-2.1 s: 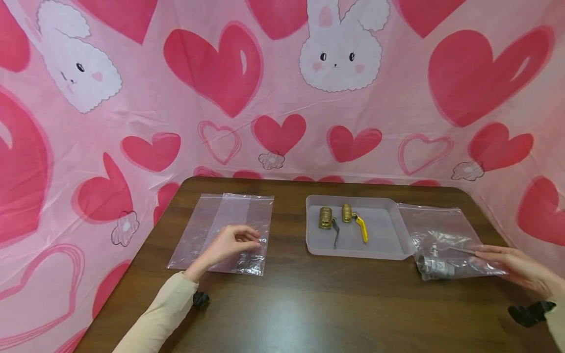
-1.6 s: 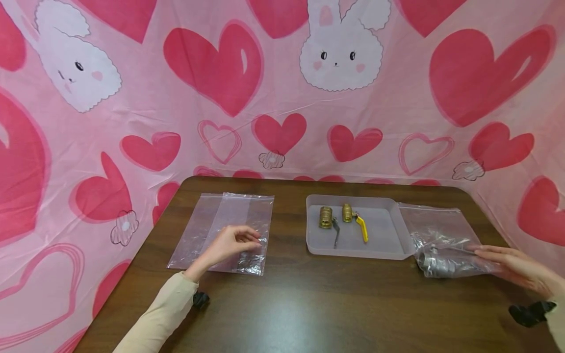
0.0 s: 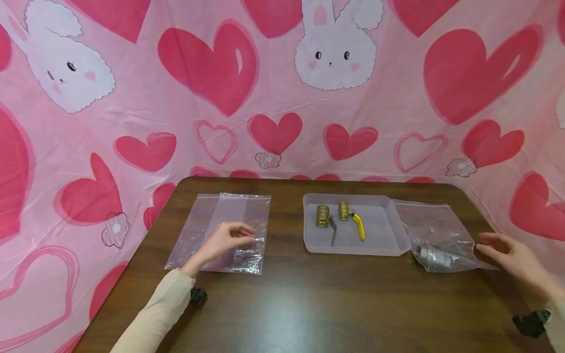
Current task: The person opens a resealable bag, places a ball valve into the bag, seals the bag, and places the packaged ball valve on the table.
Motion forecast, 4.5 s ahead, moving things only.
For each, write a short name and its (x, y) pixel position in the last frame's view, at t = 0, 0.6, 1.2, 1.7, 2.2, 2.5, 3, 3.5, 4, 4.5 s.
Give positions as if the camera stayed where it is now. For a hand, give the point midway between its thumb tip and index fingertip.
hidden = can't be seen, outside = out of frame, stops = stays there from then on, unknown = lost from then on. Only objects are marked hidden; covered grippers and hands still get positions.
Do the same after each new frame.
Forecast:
left hand: (253, 239) (242, 227) (234, 218) (229, 210) (222, 203) (219, 201) (219, 200) (219, 202) (220, 199) (218, 196)
right hand: (483, 244) (439, 243) (375, 256) (321, 269) (284, 266) (273, 258) (266, 255) (260, 256) stops

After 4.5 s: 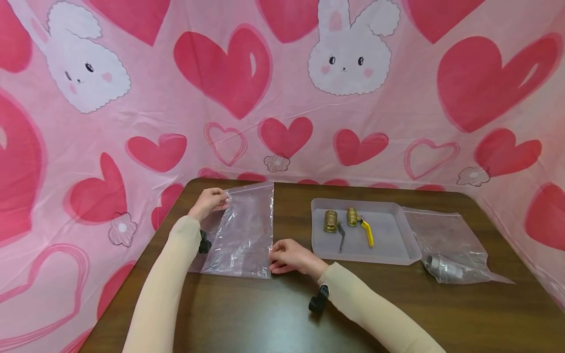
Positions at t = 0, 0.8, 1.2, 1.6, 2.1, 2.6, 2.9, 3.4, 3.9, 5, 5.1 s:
clear resealable plastic bag: (245, 230) (259, 237) (275, 242) (293, 247) (305, 253) (314, 257) (317, 258) (319, 264) (320, 274) (320, 279) (320, 279)
left hand: (227, 197) (240, 195) (251, 193) (262, 196) (271, 201) (277, 204) (279, 207) (282, 215) (286, 225) (296, 242) (296, 243)
right hand: (268, 260) (280, 273) (302, 281) (326, 285) (340, 289) (347, 284) (352, 279) (357, 268) (361, 255) (357, 250) (355, 249)

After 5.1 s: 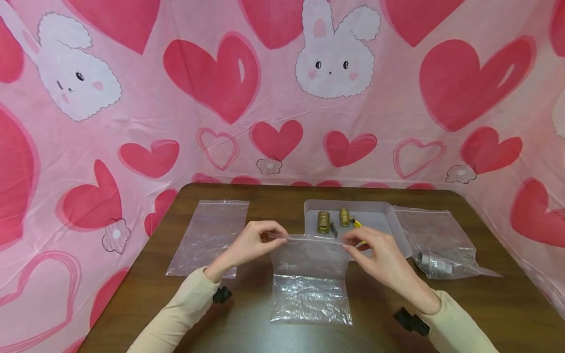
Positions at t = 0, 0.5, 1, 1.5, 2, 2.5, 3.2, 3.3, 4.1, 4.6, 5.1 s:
left hand: (287, 243) (292, 246) (294, 250) (295, 253) (300, 256) (309, 260) (314, 261) (314, 261) (315, 264) (306, 258) (309, 262)
right hand: (344, 248) (338, 251) (331, 255) (331, 255) (327, 258) (322, 258) (319, 260) (319, 260) (321, 259) (322, 258) (326, 253)

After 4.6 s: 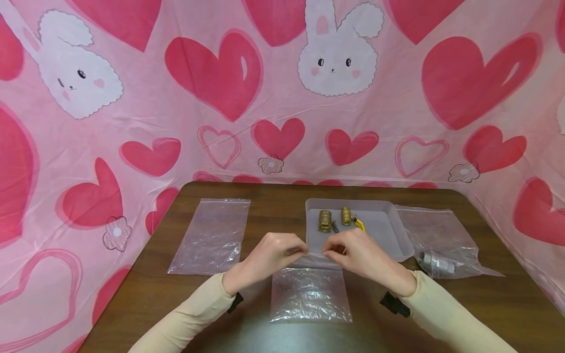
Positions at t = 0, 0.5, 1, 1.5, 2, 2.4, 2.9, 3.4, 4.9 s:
left hand: (308, 257) (311, 260) (305, 254) (307, 260) (298, 253) (299, 259) (290, 250) (293, 256) (298, 251)
right hand: (324, 257) (327, 252) (330, 255) (333, 250) (334, 253) (336, 248) (336, 251) (341, 246) (340, 251)

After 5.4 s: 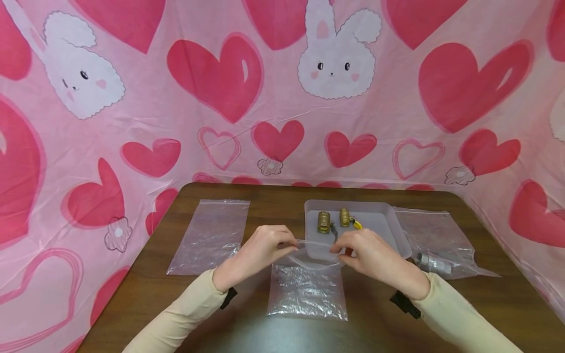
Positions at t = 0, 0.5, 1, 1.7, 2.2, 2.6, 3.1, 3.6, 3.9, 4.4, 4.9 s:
right hand: (336, 259) (335, 259) (337, 256) (340, 259) (349, 235) (361, 219) (361, 218) (356, 221) stops

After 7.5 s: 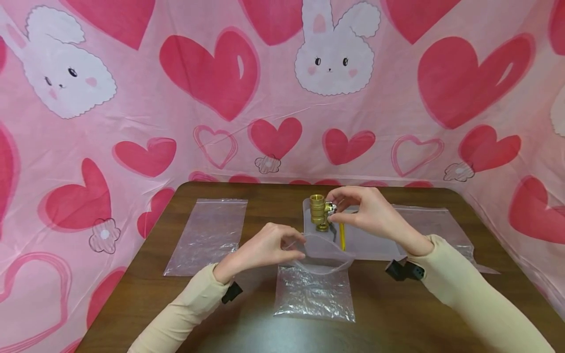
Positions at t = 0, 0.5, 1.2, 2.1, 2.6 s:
brass ball valve with yellow handle: (326, 211) (321, 220) (318, 241) (314, 253) (312, 262)
right hand: (330, 212) (325, 221) (322, 245) (319, 250) (318, 261)

